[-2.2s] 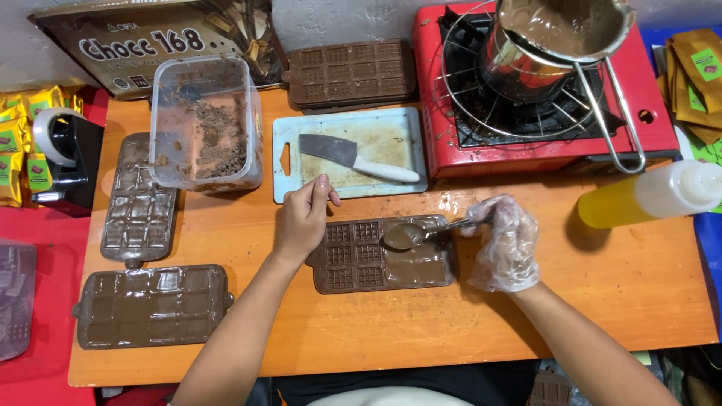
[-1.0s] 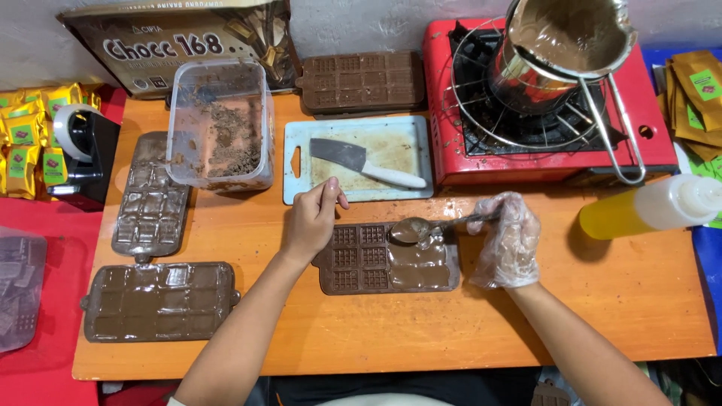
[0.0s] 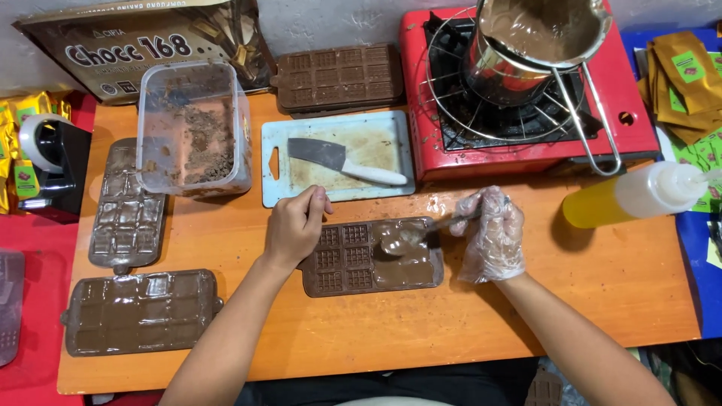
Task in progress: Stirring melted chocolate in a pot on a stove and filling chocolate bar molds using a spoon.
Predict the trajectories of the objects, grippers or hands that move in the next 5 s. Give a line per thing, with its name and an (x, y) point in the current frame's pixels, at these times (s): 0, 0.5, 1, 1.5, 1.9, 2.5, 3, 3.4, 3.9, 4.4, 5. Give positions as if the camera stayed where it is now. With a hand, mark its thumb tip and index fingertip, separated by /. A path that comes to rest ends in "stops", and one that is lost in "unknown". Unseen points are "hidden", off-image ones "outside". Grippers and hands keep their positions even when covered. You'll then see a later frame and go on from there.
metal spoon: (429, 229) (419, 257) (418, 256) (417, 248) (416, 242) (424, 228) (445, 228) (460, 234) (440, 234) (438, 235) (434, 237)
right hand: (490, 187)/(469, 204) (462, 217)/(454, 236) (464, 212)/(451, 237) (469, 206)/(447, 232) (471, 212)/(444, 235) (487, 201)/(459, 220) (499, 187)/(469, 209) (507, 180)/(476, 205) (495, 183)/(468, 212) (492, 190)/(464, 214) (492, 204)/(474, 219)

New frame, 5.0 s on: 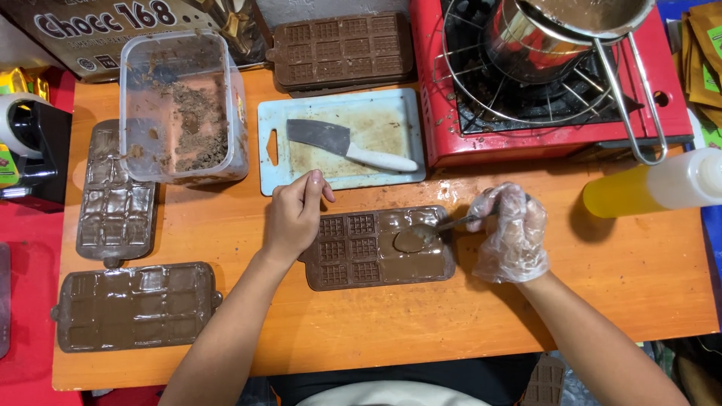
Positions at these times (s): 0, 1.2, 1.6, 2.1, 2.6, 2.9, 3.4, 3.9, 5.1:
metal spoon: (446, 227) (441, 210) (429, 208) (433, 207) (429, 223) (428, 241) (427, 255) (449, 242) (467, 208)
right hand: (510, 192)/(489, 208) (513, 182)/(481, 204) (494, 175)/(460, 198) (501, 177)/(468, 199) (488, 182)/(463, 205) (482, 200)/(462, 223) (488, 218)/(476, 230) (500, 201)/(486, 215) (537, 164)/(502, 189)

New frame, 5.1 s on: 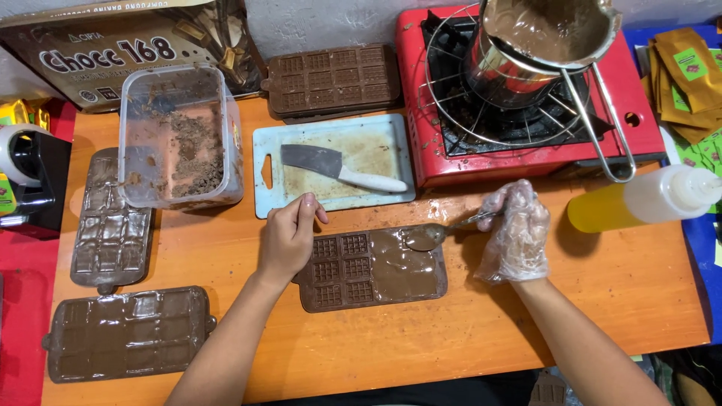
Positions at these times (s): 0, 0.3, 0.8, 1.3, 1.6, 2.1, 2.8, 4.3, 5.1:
metal spoon: (457, 226) (454, 228) (434, 226) (434, 233) (453, 227) (453, 224) (443, 230) (425, 247) (448, 243)
right hand: (521, 182)/(489, 207) (521, 184)/(490, 206) (485, 200)/(463, 209) (496, 217)/(464, 233) (511, 209)/(480, 227) (512, 197)/(481, 218) (506, 185)/(476, 209) (483, 203)/(457, 223) (499, 197)/(474, 215)

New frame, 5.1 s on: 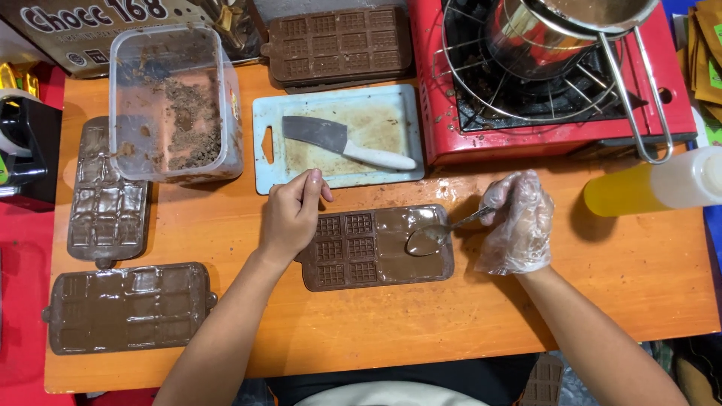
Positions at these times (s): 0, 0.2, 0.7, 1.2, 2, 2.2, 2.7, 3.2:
metal spoon: (456, 224) (457, 220) (455, 223) (442, 227) (444, 227) (447, 227) (439, 239) (439, 236)
right hand: (514, 178)/(485, 196) (517, 177)/(489, 193) (515, 181)/(490, 196) (504, 186)/(482, 200) (505, 187)/(486, 199) (509, 189)/(490, 200) (505, 200)/(489, 211) (509, 205)/(493, 217)

